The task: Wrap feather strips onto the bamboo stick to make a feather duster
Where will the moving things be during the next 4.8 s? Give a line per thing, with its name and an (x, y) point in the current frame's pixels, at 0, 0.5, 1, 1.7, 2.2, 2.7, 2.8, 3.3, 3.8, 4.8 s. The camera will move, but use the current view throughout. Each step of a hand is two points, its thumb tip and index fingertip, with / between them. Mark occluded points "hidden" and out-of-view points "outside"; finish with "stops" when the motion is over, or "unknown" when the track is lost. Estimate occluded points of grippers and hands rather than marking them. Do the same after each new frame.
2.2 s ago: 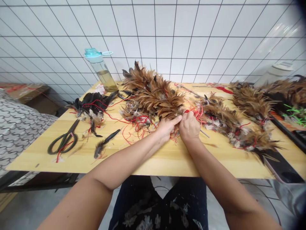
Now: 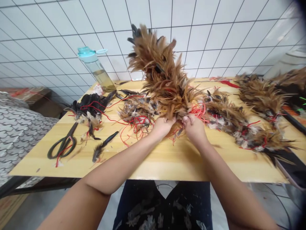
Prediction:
brown feather duster on bamboo stick: (164, 77) (149, 91) (142, 95) (141, 61) (155, 61) (168, 55) (165, 56) (171, 59) (140, 90) (153, 65)
left hand: (180, 119)/(178, 118) (183, 117)/(179, 114) (177, 113)/(171, 123) unknown
right hand: (183, 116)/(182, 122) (181, 116)/(182, 117) (178, 121)/(177, 113) (173, 120)/(170, 122) (175, 118)/(179, 125) (179, 115)/(183, 124) (179, 115)/(182, 124) (184, 111)/(186, 120) (180, 116)/(180, 117) (173, 122)/(176, 129)

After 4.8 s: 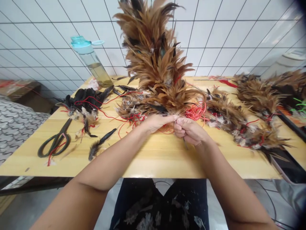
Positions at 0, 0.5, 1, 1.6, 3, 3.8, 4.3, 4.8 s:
brown feather duster on bamboo stick: (155, 59) (177, 68) (147, 61) (150, 56) (186, 65) (195, 59) (212, 62) (199, 61)
right hand: (175, 120)/(177, 127) (180, 113)/(180, 119) (182, 117)/(177, 118) (177, 115)/(175, 120) (174, 126)/(169, 127) (173, 128)/(171, 129) (176, 127)/(173, 126) (176, 124)/(176, 126)

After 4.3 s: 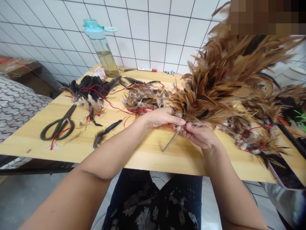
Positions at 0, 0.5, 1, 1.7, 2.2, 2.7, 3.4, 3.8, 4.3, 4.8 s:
brown feather duster on bamboo stick: (234, 64) (221, 61) (256, 79) (252, 91) (267, 100) (266, 99) (249, 97) (255, 100) (247, 98) (220, 87)
red binding string: hidden hidden (191, 109) (180, 105) (197, 116) (202, 119) (190, 117) (192, 114) (191, 119) (190, 115)
left hand: (188, 124)/(180, 128) (190, 120)/(186, 121) (183, 110)/(182, 112) (168, 97)/(165, 94) (186, 123)/(190, 122) (195, 126)/(196, 130) (191, 116)/(186, 111) (192, 116)/(182, 111) (197, 118)/(186, 114) (194, 114)/(184, 111)
right hand: (186, 124)/(181, 124) (188, 122)/(185, 124) (207, 100)/(212, 109) (210, 100)/(212, 109) (223, 100)/(221, 110) (222, 99)/(220, 109) (209, 103)/(212, 110) (217, 101)/(216, 110) (211, 102)/(210, 111) (193, 106)/(194, 113)

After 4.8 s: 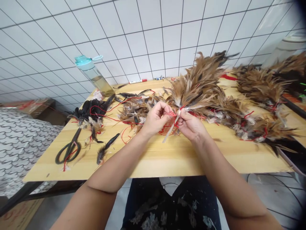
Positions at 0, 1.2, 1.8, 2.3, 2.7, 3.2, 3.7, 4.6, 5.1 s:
brown feather duster on bamboo stick: (197, 83) (187, 78) (195, 81) (187, 78) (180, 77) (187, 77) (191, 73) (192, 78) (180, 90)
red binding string: (173, 116) hidden (173, 121) (165, 116) (160, 117) (169, 122) (167, 115) (176, 116) (175, 117)
right hand: (178, 106)/(181, 112) (174, 112)/(176, 114) (179, 106)/(182, 112) (176, 112)/(180, 116) (174, 116)/(178, 119) (178, 112)/(182, 115) (181, 112)/(184, 116) (178, 109)/(181, 114) (169, 116)/(174, 120)

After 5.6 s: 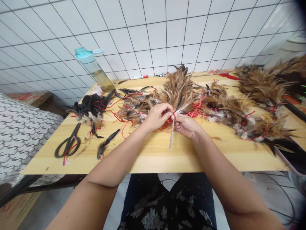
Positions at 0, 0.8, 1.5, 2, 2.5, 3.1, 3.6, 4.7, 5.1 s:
brown feather duster on bamboo stick: (178, 91) (174, 92) (176, 91) (178, 91) (181, 93) (186, 92) (182, 91) stops
red binding string: (173, 117) (170, 116) (171, 113) (165, 111) (164, 113) (165, 115) (176, 115) stops
left hand: (170, 113)/(173, 114) (169, 115)/(171, 116) (168, 124)/(170, 116) (154, 103)/(150, 106) (139, 99)/(136, 102) (137, 92)/(133, 98) (173, 119)/(173, 118) (171, 115)/(171, 115) (172, 114)/(173, 114)
right hand: (171, 114)/(173, 117) (169, 115)/(173, 120) (173, 112)/(175, 115) (173, 112)/(174, 115) (174, 117)/(178, 116) (174, 120)/(178, 118) (172, 117)/(176, 116) (171, 115)/(177, 119) (170, 114)/(176, 118)

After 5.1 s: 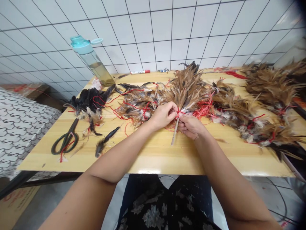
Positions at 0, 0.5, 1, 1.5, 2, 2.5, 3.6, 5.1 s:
brown feather duster on bamboo stick: (186, 89) (185, 89) (185, 89) (185, 88) (184, 87) (182, 87) (178, 87) (174, 60)
left hand: (175, 113)/(176, 113) (175, 113)/(177, 114) (175, 118)/(172, 118) (174, 109)/(171, 113) (173, 108)/(171, 112) (174, 109)/(173, 113) (169, 106)/(170, 109) (182, 112)/(180, 117)
right hand: (173, 113)/(179, 118) (173, 112)/(177, 119) (175, 112)/(179, 118) (181, 114)/(182, 116) (179, 114)/(182, 117) (177, 113)/(176, 116) (174, 116)/(180, 120) (175, 114)/(178, 124)

